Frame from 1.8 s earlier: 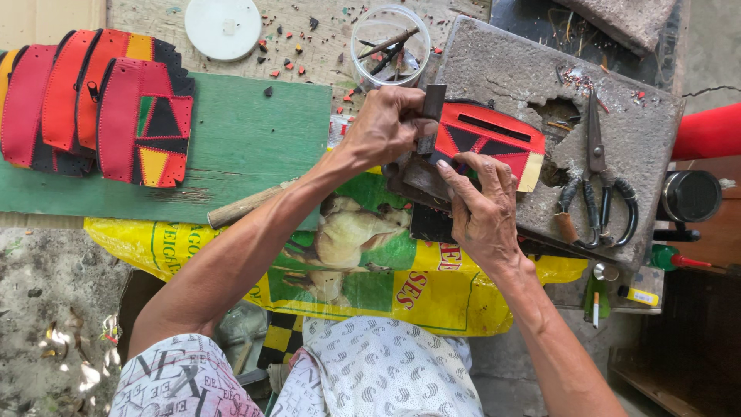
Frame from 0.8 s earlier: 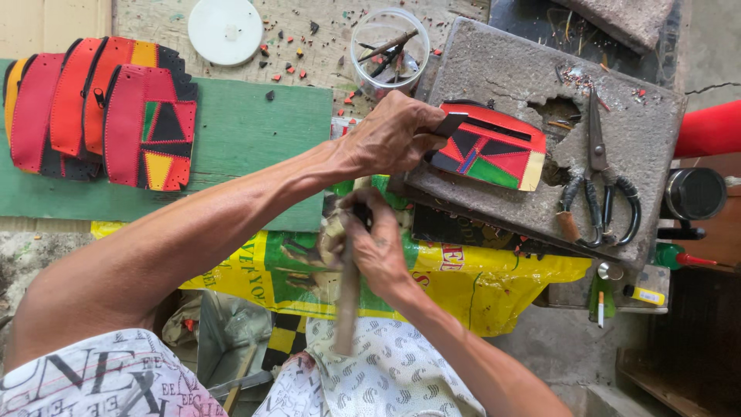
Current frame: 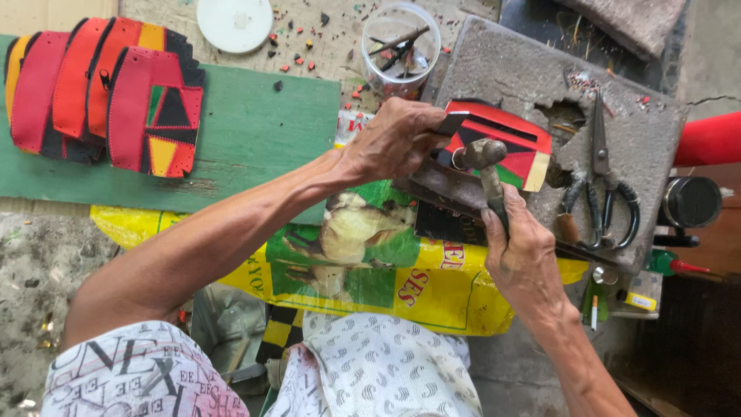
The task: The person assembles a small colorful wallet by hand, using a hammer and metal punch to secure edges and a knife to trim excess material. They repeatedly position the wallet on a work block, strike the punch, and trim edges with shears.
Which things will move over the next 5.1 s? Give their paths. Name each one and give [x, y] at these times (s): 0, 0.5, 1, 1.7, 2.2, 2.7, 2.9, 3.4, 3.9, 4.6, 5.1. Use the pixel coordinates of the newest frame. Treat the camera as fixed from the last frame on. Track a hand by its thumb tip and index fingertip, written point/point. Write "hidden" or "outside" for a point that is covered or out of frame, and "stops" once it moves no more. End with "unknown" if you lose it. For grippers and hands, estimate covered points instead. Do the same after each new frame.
colorful patchwork wallet with cream corner: [496, 141] [496, 141] [496, 141] [496, 141] [496, 141] [496, 141] [496, 141] [493, 156] [491, 163] stops
ball-peen hammer with wooden handle: [499, 206] [538, 205] [528, 161] [599, 144] [551, 172] [508, 178] [509, 182] [519, 179] [516, 179] [517, 183] [547, 136]
flat dark metal punch: [447, 126] [443, 133] [443, 135] [447, 134] [447, 149] [435, 101] [445, 91] [446, 101] [448, 102] [455, 113] [457, 119]
left hand: [438, 142]/[449, 132] [426, 151]/[433, 137] [429, 155]/[431, 142] [433, 154]/[431, 143] [436, 152]/[437, 141] [412, 122]/[423, 116] [443, 98]/[446, 92] [447, 110]/[445, 102] [446, 118]/[449, 104] [441, 133]/[443, 121] [443, 138]/[443, 127]
right hand: [490, 213]/[498, 182] [523, 195]/[529, 193] [508, 166]/[526, 151] [569, 148]/[596, 139] [536, 170]/[557, 148] [507, 201]/[524, 184] [505, 203]/[521, 186] [505, 198]/[525, 185] [504, 199]/[524, 182] [504, 198]/[520, 181] [532, 145]/[553, 136]

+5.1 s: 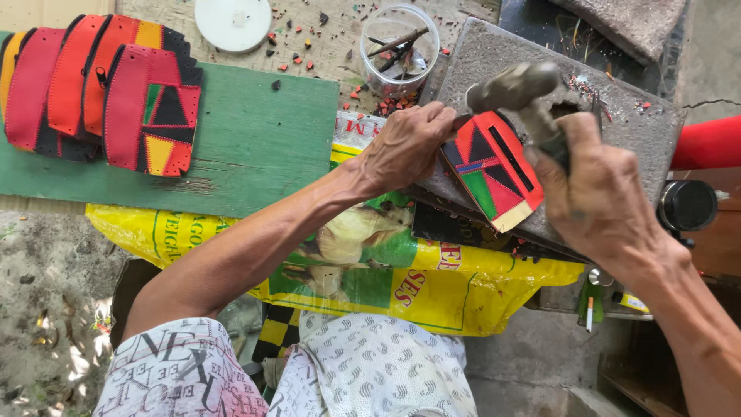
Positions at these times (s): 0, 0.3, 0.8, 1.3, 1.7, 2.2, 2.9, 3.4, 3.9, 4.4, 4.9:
colorful patchwork wallet with cream corner: [491, 170] [491, 170] [491, 170] [491, 170] [491, 170] [491, 170] [491, 162] [491, 168] [490, 167] [491, 123] [488, 118]
ball-peen hammer with wooden handle: [550, 141] [692, 127] [635, 132] [573, 147] [516, 197] [514, 187] [513, 190] [509, 198] [518, 209] [557, 220] [515, 202]
left hand: [446, 141]/[446, 129] [444, 140]/[446, 129] [445, 141]/[446, 130] [443, 142]/[451, 127] [445, 140]/[452, 124] [445, 133]/[444, 132] [435, 136]/[434, 129] [449, 143]/[438, 131] [449, 140]/[440, 123] [485, 54]/[494, 58] [472, 59]/[475, 66]
right hand: [534, 149]/[555, 141] [566, 151]/[589, 156] [537, 152]/[556, 143] [536, 154]/[561, 140] [511, 204]/[533, 177] [506, 200]/[529, 191] [506, 202]/[527, 194] [503, 212]/[522, 201] [503, 208]/[518, 199] [539, 209]/[540, 213] [501, 204]/[512, 194]

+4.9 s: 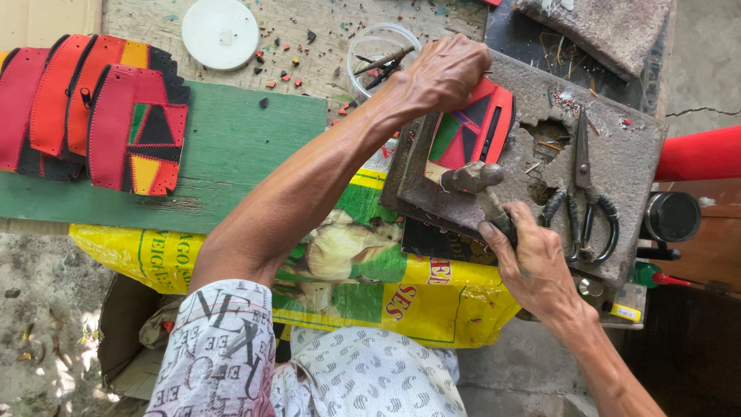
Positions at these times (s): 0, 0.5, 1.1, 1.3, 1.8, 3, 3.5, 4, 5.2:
ball-peen hammer with wooden handle: [500, 222] [490, 204] [484, 194] [486, 194] [485, 195] [495, 198] [548, 190] [535, 180] [540, 184]
flat dark metal punch: hidden hidden [417, 116] [422, 138] [428, 141] [446, 154] [449, 155] [445, 155] [440, 161]
left hand: [453, 75]/[456, 82] [460, 73]/[460, 79] [432, 117]/[417, 134] [431, 148]/[430, 141] [432, 152]/[431, 143] [429, 165]/[433, 157] [433, 173]/[433, 161] [433, 172]/[431, 160] [425, 170]/[428, 159]
right hand: [485, 225]/[497, 213] [481, 213]/[499, 201] [483, 209]/[501, 204] [479, 208]/[500, 203] [480, 210]/[502, 203] [487, 208]/[506, 198] [531, 196]/[554, 191] [519, 197]/[539, 198] [528, 194]/[544, 177]

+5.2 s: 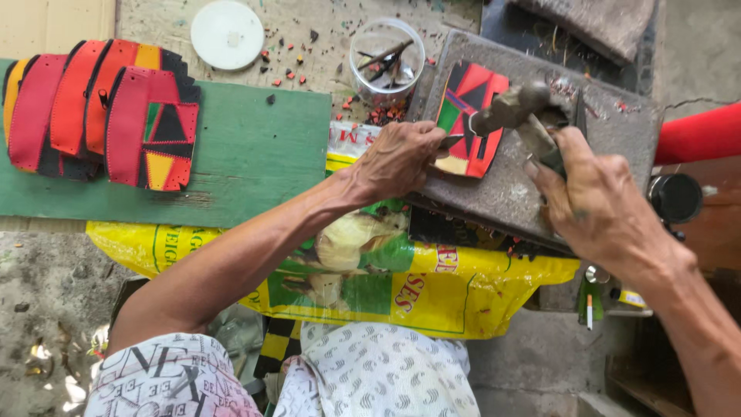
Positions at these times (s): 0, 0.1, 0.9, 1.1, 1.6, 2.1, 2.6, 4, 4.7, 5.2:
colorful patchwork wallet with cream corner: [470, 119] [470, 119] [470, 119] [498, 129] stops
ball-peen hammer with wooden handle: [549, 155] [542, 157] [512, 175] [513, 176] [516, 176] [515, 177] [515, 179] [605, 130] [579, 136] [552, 131]
flat dark metal punch: [449, 141] [451, 130] [463, 66] [477, 69] [464, 73] [464, 76] [469, 87] [459, 111] [458, 116] [459, 105]
left hand: [435, 151]/[438, 139] [437, 154]/[437, 142] [447, 97]/[447, 104] [471, 93]/[467, 97] [448, 118]/[443, 113] [449, 121]/[442, 114] [453, 128]/[446, 119] [449, 136]/[447, 127] [446, 138]/[449, 128] [445, 144]/[448, 134]
right hand: [538, 166]/[553, 149] [527, 173]/[542, 161] [506, 193]/[523, 180] [508, 194]/[522, 178] [508, 192]/[521, 176] [507, 191]/[520, 179] [506, 190]/[520, 179] [548, 141]/[566, 157] [556, 144]/[577, 140] [539, 151]/[561, 133]

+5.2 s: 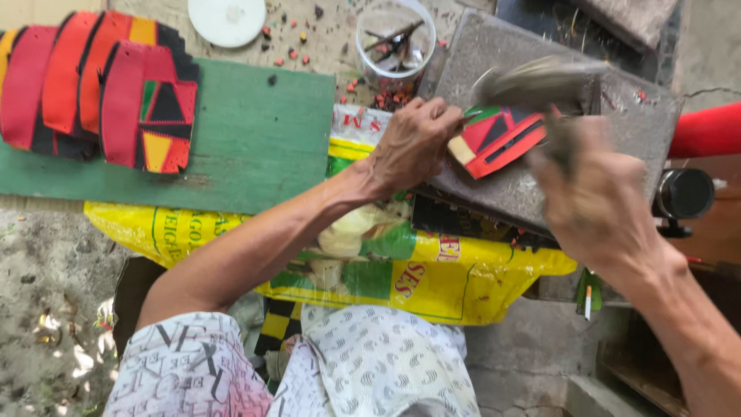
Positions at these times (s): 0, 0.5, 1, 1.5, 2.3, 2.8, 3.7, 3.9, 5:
colorful patchwork wallet with cream corner: [498, 133] [498, 133] [513, 139] [485, 57] [497, 74] [477, 65] [493, 113] stops
ball-peen hammer with wooden handle: [560, 141] [518, 184] [556, 204] [561, 178] [570, 206] [570, 206] [545, 172] [535, 175] [554, 194]
flat dark metal punch: [468, 116] [421, 117] [373, 119] [373, 119] [373, 119] [373, 119] [373, 119] [373, 119] hidden
left hand: [450, 145]/[453, 136] [432, 140]/[435, 137] [485, 126]/[476, 104] [457, 101]/[446, 66] [479, 90]/[470, 75] [476, 103]/[468, 71] [432, 154]/[451, 146] [439, 149]/[446, 148] [418, 119]/[413, 90]
right hand: [546, 159]/[569, 142] [509, 199]/[531, 190] [537, 196]/[550, 184] [554, 176]/[574, 157] [483, 176]/[470, 195] [526, 179]/[551, 160] [523, 167]/[529, 156] [513, 163]/[514, 155] [530, 186]/[538, 172]

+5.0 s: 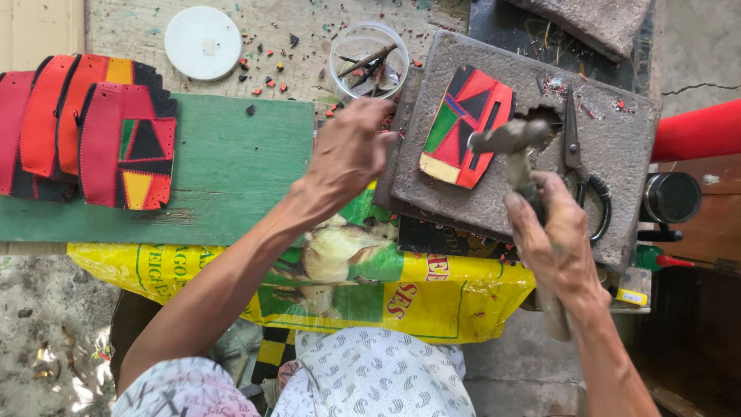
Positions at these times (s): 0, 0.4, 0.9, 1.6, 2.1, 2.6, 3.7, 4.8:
ball-peen hammer with wooden handle: [529, 206] [496, 200] [493, 201] [493, 204] [498, 203] [497, 202] [536, 174] [501, 188]
flat dark metal punch: hidden hidden [327, 136] [370, 168] [440, 140] [446, 136] [433, 171] hidden
left hand: [394, 135]/[387, 106] [336, 156]/[327, 136] [321, 160]/[318, 110] [369, 175]/[364, 165] [428, 141]/[427, 134] [434, 145]/[431, 135] [421, 168]/[427, 157] [427, 137]/[430, 142]
right hand: [507, 197]/[515, 181] [494, 213]/[508, 176] [490, 218]/[504, 192] [489, 218]/[505, 193] [492, 219]/[508, 192] [491, 217]/[505, 198] [519, 177]/[536, 164] [499, 207]/[517, 192]

